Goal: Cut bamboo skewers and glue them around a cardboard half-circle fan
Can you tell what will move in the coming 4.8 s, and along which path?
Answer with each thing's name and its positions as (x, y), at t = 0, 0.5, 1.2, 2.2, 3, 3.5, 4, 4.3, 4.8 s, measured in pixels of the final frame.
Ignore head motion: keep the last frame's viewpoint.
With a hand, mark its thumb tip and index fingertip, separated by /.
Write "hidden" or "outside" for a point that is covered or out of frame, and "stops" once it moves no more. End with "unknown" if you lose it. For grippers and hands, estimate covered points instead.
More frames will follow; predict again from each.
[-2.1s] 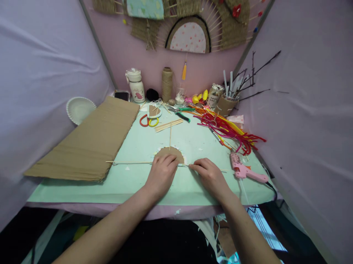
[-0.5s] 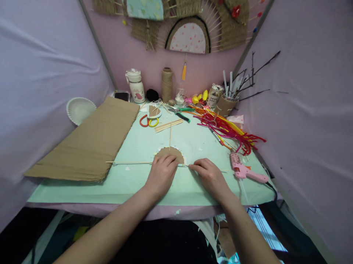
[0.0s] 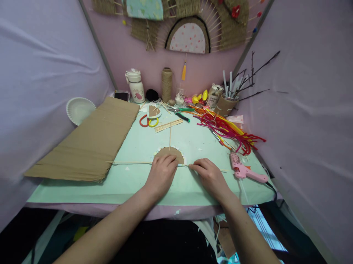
left hand: (176, 165)/(180, 163) (176, 165)/(179, 163) (176, 165)/(180, 163) (176, 165)/(180, 160) (175, 162)/(179, 158) (176, 166)/(182, 165) (179, 171)/(186, 171) (183, 174)/(188, 175) (182, 176)/(188, 176)
right hand: (197, 167)/(189, 167) (197, 167)/(188, 166) (197, 168)/(188, 166) (196, 168)/(189, 163) (195, 166)/(191, 158) (196, 165)/(194, 155) (196, 165)/(195, 158) (195, 165)/(193, 159) (195, 165)/(190, 163)

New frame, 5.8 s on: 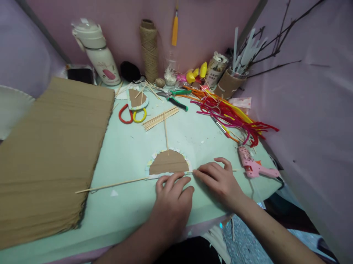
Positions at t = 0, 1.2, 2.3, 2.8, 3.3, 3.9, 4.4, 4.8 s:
pink hot glue gun: (252, 166) (252, 166) (246, 162) (262, 171) (312, 172) (304, 179) outside (306, 186)
short bamboo skewer: hidden hidden hidden (151, 85) (166, 134) (247, 132) (242, 97) (157, 85)
left hand: (189, 192)/(194, 191) (132, 186)/(138, 179) (151, 114)/(151, 115) (141, 107)/(140, 108) (172, 128)/(163, 127) (264, 157)/(256, 151) (247, 118)/(249, 117) (170, 98)/(176, 104)
right hand: (203, 175)/(193, 172) (244, 173)/(241, 161) (257, 173)/(256, 159) (274, 181)/(262, 167) (315, 185)/(289, 161) (314, 196)/(281, 174) outside/(344, 173) (317, 203)/(278, 182)

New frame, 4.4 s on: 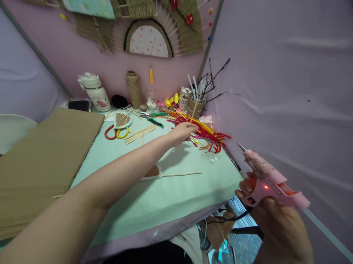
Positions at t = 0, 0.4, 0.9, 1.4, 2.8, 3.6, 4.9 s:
pink hot glue gun: (268, 181) (228, 172) (164, 161) (146, 163) (142, 162) (143, 163) (166, 165)
short bamboo skewer: (192, 115) (126, 111) (117, 144) (126, 155) (127, 157) (127, 157) (133, 154)
left hand: (198, 129)/(201, 129) (135, 118)/(141, 122) (125, 147)/(114, 131) (124, 149)/(126, 148) (122, 150)/(124, 148) (122, 151)/(124, 149) (129, 146)/(131, 146)
right hand: (270, 192)/(253, 160) (230, 180)/(216, 172) (164, 167)/(161, 170) (147, 169)/(150, 169) (144, 166)/(149, 166) (145, 168)/(150, 169) (167, 171)/(169, 176)

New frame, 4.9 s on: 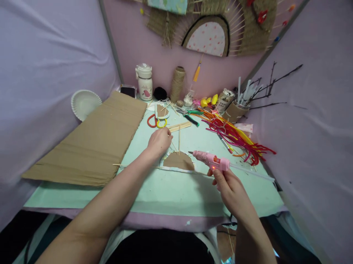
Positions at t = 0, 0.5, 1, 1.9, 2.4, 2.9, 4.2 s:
pink hot glue gun: (212, 161) (221, 163) (226, 163) (257, 176) (248, 177) (254, 184) (254, 184)
right hand: (214, 168)/(209, 173) (223, 169)/(217, 174) (226, 169)/(219, 172) (258, 182)/(253, 174) (258, 185)/(250, 175) (181, 174)/(178, 164) (184, 162)/(181, 154)

